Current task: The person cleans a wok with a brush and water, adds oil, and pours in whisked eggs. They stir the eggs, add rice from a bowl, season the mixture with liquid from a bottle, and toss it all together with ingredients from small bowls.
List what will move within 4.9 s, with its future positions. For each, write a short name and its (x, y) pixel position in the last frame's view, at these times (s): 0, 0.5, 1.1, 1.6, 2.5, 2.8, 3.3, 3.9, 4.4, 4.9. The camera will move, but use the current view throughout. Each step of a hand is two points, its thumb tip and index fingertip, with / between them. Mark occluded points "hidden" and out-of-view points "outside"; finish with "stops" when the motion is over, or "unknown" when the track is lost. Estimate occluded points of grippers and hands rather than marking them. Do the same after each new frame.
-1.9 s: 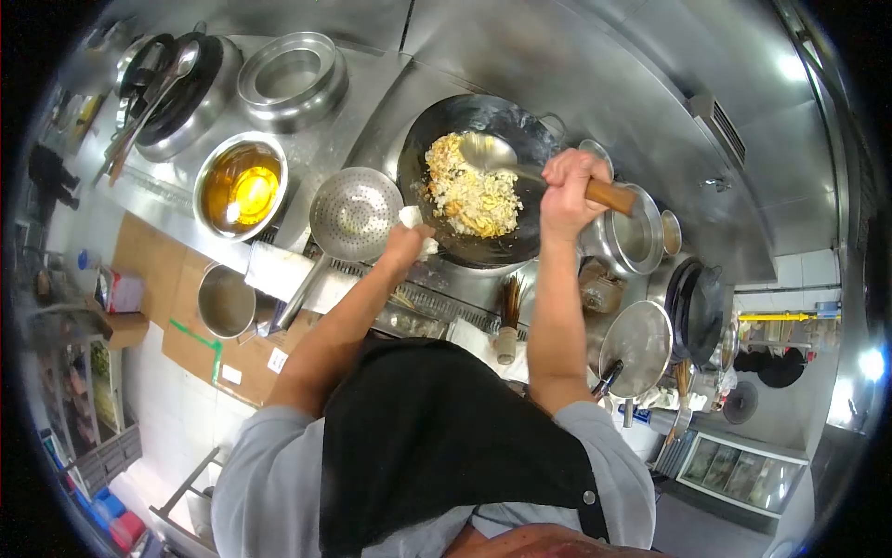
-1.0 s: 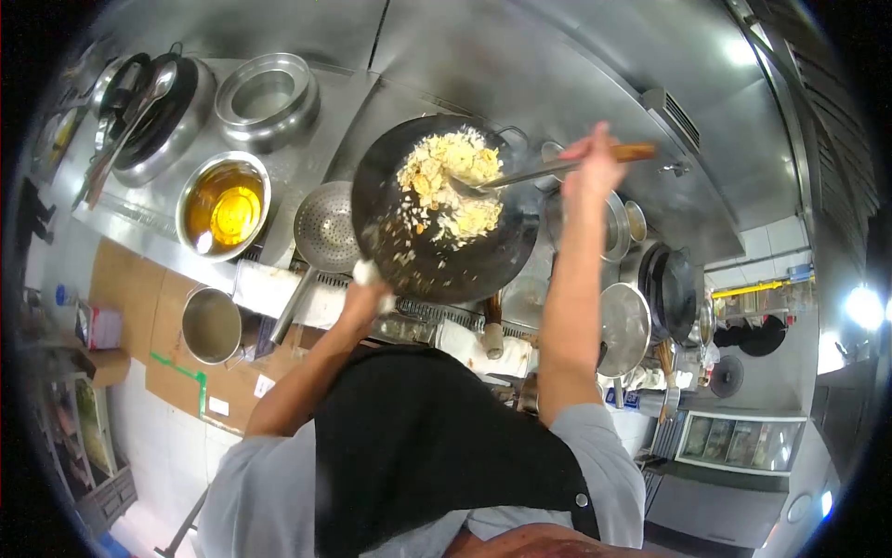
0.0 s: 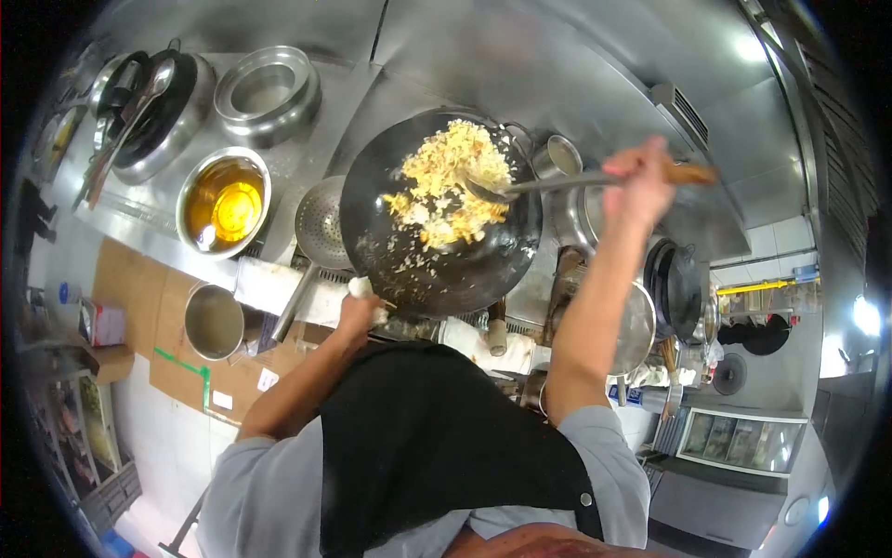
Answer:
black wok: (442, 212) (436, 210) (450, 195) (456, 186) (456, 180) (458, 180) (459, 181) (458, 181) (460, 193) (449, 194)
metal ladle with wooden handle: (574, 181) (588, 197) (576, 230) (501, 207) (504, 180) (504, 182) (519, 178) (487, 213) (531, 212) (518, 232)
small white cloth: (364, 293) (361, 294) (392, 247) (396, 235) (401, 225) (401, 224) (401, 224) (400, 224) (399, 238) (399, 243)
left hand: (390, 290)/(387, 283) (388, 289)/(385, 281) (411, 256)/(407, 254) (411, 242)/(408, 241) (415, 229)/(412, 231) (416, 230)/(415, 232) (416, 228)/(414, 230) (416, 228)/(415, 232) (413, 250)/(411, 250) (417, 254)/(416, 254)
right hand: (656, 143)/(636, 161) (684, 160)/(660, 182) (640, 182)/(622, 199) (545, 192)/(535, 204) (529, 154)/(521, 166) (534, 152)/(523, 166) (557, 144)/(547, 161) (509, 178)/(499, 192) (595, 152)/(583, 170) (583, 186)/(567, 204)

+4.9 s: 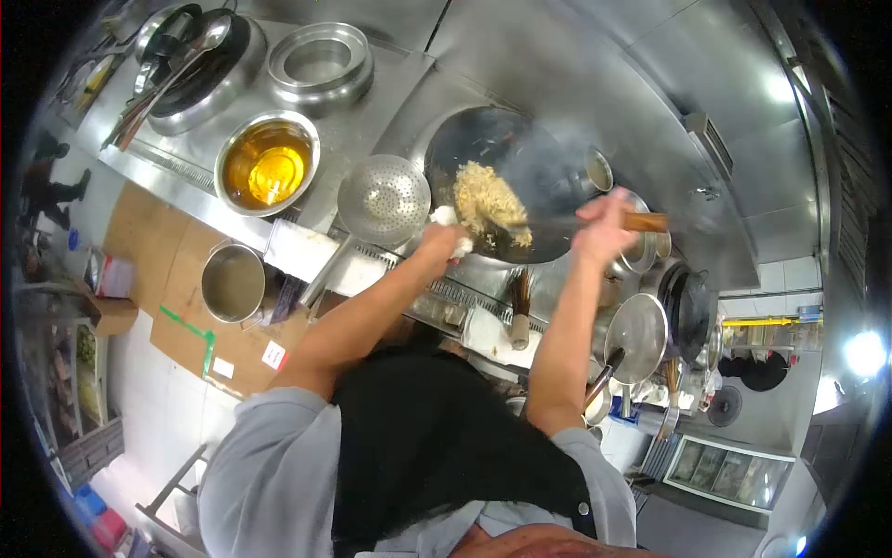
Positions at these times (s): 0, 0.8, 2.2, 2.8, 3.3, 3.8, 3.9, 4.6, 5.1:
black wok: (503, 184) (459, 298) (449, 306) (449, 302) (450, 303) (451, 302) (450, 302) (456, 298) (462, 288)
metal ladle with wooden handle: (571, 223) (552, 378) (517, 386) (514, 346) (532, 352) (529, 347) (520, 342) (534, 382) (558, 349)
small white cloth: (449, 223) (395, 366) stops
left hand: (465, 235)/(463, 237) (412, 367)/(410, 369) (412, 369)/(410, 369) (412, 369)/(411, 368) (412, 370)/(412, 370) (413, 369)/(413, 370) stops
right hand: (632, 190)/(617, 204) (559, 369)/(548, 372) (534, 364)/(524, 372) (531, 324)/(523, 329) (544, 330)/(536, 335) (532, 326)/(526, 332) (521, 325)/(520, 332) (537, 378)/(533, 379) (580, 349)/(576, 359)

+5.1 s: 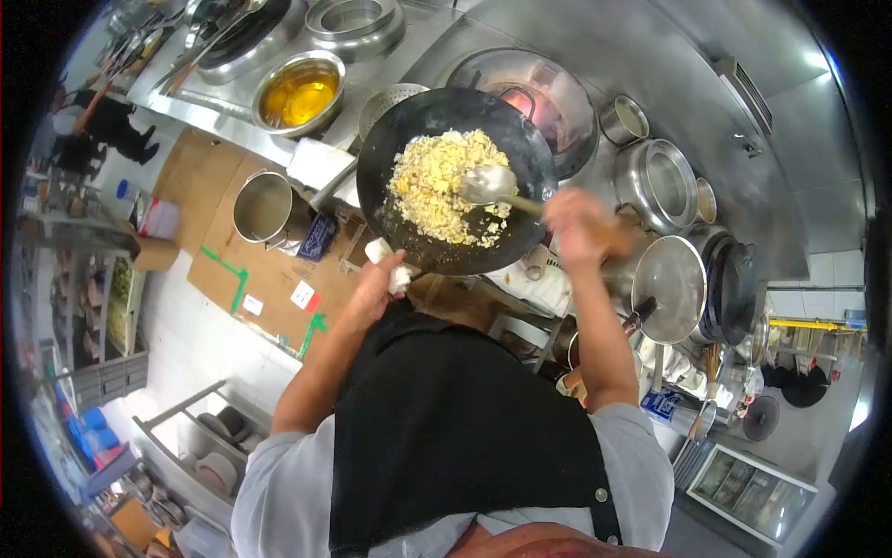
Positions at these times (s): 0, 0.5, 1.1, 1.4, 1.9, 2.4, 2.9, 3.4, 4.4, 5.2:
black wok: (457, 180) (494, 94) (505, 90) (505, 81) (515, 82) (513, 82) (516, 84) (516, 83) (497, 103) (512, 90)
metal ladle with wooden handle: (537, 209) (514, 111) (551, 54) (579, 86) (545, 77) (534, 59) (540, 67) (543, 52) (593, 45) (550, 62)
small white cloth: (386, 259) (433, 136) (435, 134) (450, 119) (455, 116) (459, 117) (460, 119) (460, 118) (416, 158) (448, 135)
left hand: (400, 254)/(403, 260) (450, 142)/(449, 145) (446, 141)/(445, 144) (460, 127)/(461, 130) (466, 122)/(466, 126) (472, 120)/(471, 127) (473, 122)/(471, 125) (473, 122)/(471, 125) (438, 150)/(442, 157) (456, 145)/(457, 146)
right hand: (564, 210)/(563, 229) (551, 93)/(544, 115) (602, 25)/(594, 37) (631, 45)/(621, 57) (582, 73)/(574, 86) (567, 47)/(559, 54) (555, 55)/(551, 65) (562, 40)/(553, 49) (630, 23)/(620, 36) (605, 30)/(597, 41)

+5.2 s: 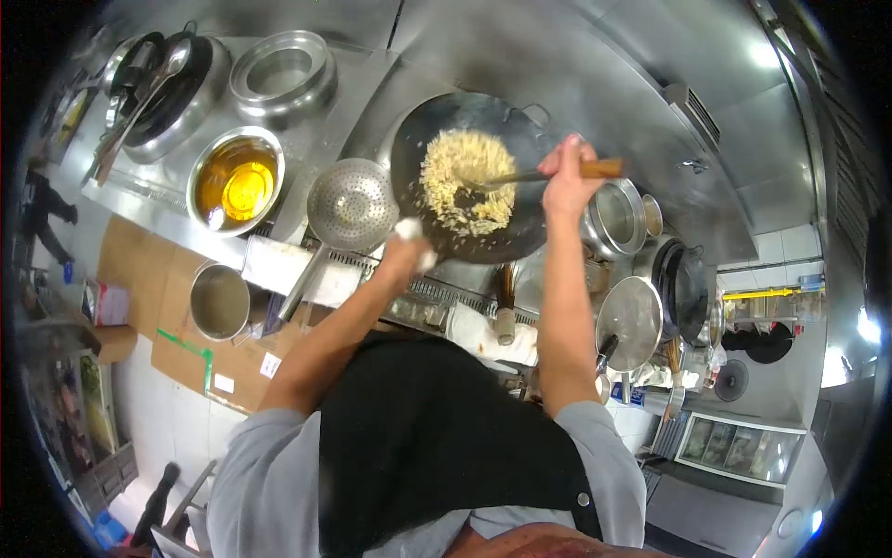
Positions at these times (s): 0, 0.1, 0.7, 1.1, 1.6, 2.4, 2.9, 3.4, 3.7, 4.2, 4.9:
black wok: (474, 177) (467, 187) (459, 194) (451, 199) (465, 184) (470, 168) (471, 167) (471, 168) (472, 169) (469, 182) (462, 188)
metal ladle with wooden handle: (530, 176) (559, 167) (595, 188) (603, 194) (586, 214) (533, 170) (536, 151) (524, 154) (512, 171) (588, 194) (563, 177)
small white cloth: (413, 236) (397, 258) (396, 263) (383, 276) (405, 242) (421, 212) (421, 212) (423, 212) (421, 213) (413, 235) (392, 261)
left hand: (423, 248)/(423, 246) (414, 260)/(414, 257) (415, 259)/(413, 258) (406, 273)/(404, 265) (418, 247)/(420, 246) (436, 218)/(433, 218) (436, 216)/(433, 215) (437, 217)/(433, 216) (436, 219)/(432, 218) (429, 241)/(428, 237) (408, 260)/(408, 258)
right hand: (592, 137)/(581, 148) (622, 128)/(608, 140) (674, 135)/(655, 144) (685, 153)/(667, 167) (633, 197)/(617, 212) (555, 148)/(547, 159) (563, 124)/(554, 136) (558, 128)/(551, 137) (540, 151)/(532, 160) (649, 141)/(636, 155) (625, 146)/(612, 159)

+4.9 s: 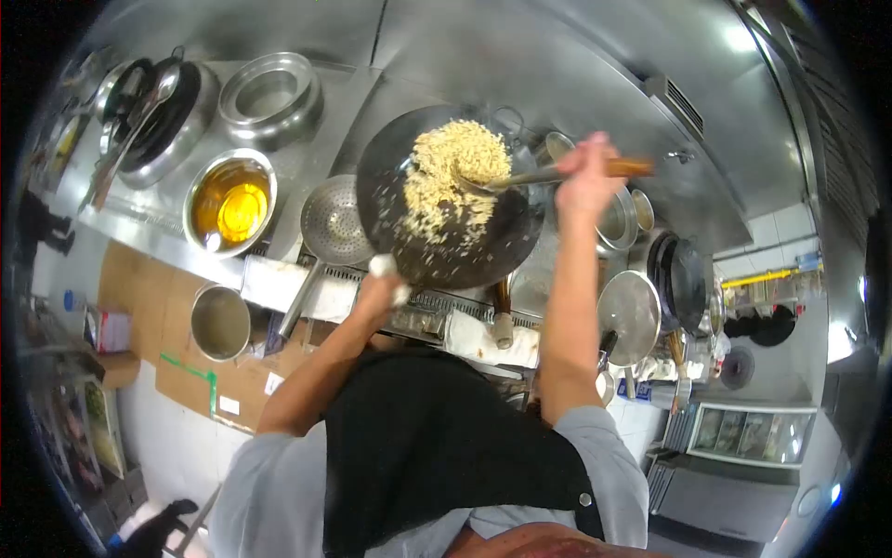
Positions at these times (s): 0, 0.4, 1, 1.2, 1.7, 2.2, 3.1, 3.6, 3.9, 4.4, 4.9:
black wok: (450, 197) (459, 180) (419, 284) stops
metal ladle with wooden handle: (544, 176) (488, 199) (494, 376) (501, 405) (483, 406) (434, 400) (302, 378) (229, 354) (229, 353) (216, 406) (439, 394)
small white cloth: (386, 272) (406, 247) (376, 380) (369, 403) (322, 509) (273, 458) (212, 433) (234, 502) (252, 524) (197, 452) (223, 423)
left hand: (401, 270)/(402, 268) (421, 261)/(419, 261) (388, 377)/(390, 380) (370, 394)/(380, 399) (331, 504)/(327, 508) (285, 469)/(278, 463) (222, 440)/(216, 437) (246, 509)/(244, 509) (259, 525)/(259, 527) (211, 461)/(205, 458) (236, 432)/(234, 425)
right hand: (601, 139)/(589, 153) (531, 167)/(526, 183) (516, 369)/(510, 372) (511, 393)/(503, 399) (490, 392)/(482, 396) (453, 420)/(438, 405) (297, 432)/(312, 402) (235, 372)/(235, 362) (234, 369)/(236, 362) (237, 428)/(225, 416) (419, 424)/(438, 396)

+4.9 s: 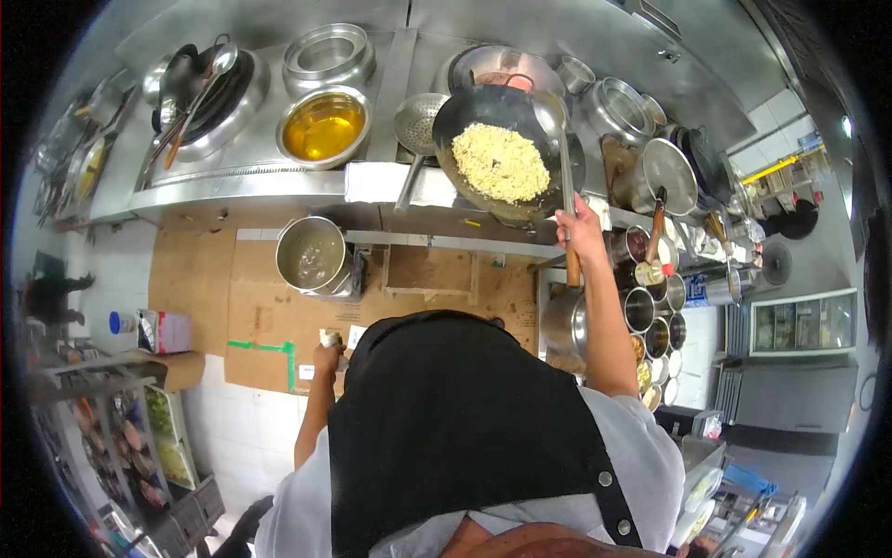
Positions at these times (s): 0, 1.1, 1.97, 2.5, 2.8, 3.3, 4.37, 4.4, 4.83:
black wok: (507, 153) (506, 145) (527, 80) (529, 68) (535, 64) (535, 64) (533, 47) stops
metal ladle with wooden handle: (566, 184) (558, 200) (571, 104) (541, 107) (571, 120) (557, 122) (581, 39) (583, 38) (559, 44)
small white cloth: (329, 339) (498, 212) (495, 131) (499, 110) (499, 107) (499, 112) (430, 180) (431, 177) (467, 138)
left hand: (345, 343)/(341, 340) (516, 205)/(513, 209) (506, 128)/(505, 127) (508, 114)/(508, 117) (509, 112)/(508, 114) (507, 115)/(506, 117) (445, 178)/(443, 181) (444, 175)/(443, 178) (477, 133)/(477, 138)
right hand: (558, 213)/(563, 195) (596, 234)/(583, 210) (586, 135)/(589, 118) (558, 123)/(547, 124) (595, 149)/(588, 129) (573, 155)/(573, 135) (595, 17)/(592, 29) (599, 17)/(596, 29) (564, 29)/(565, 40)

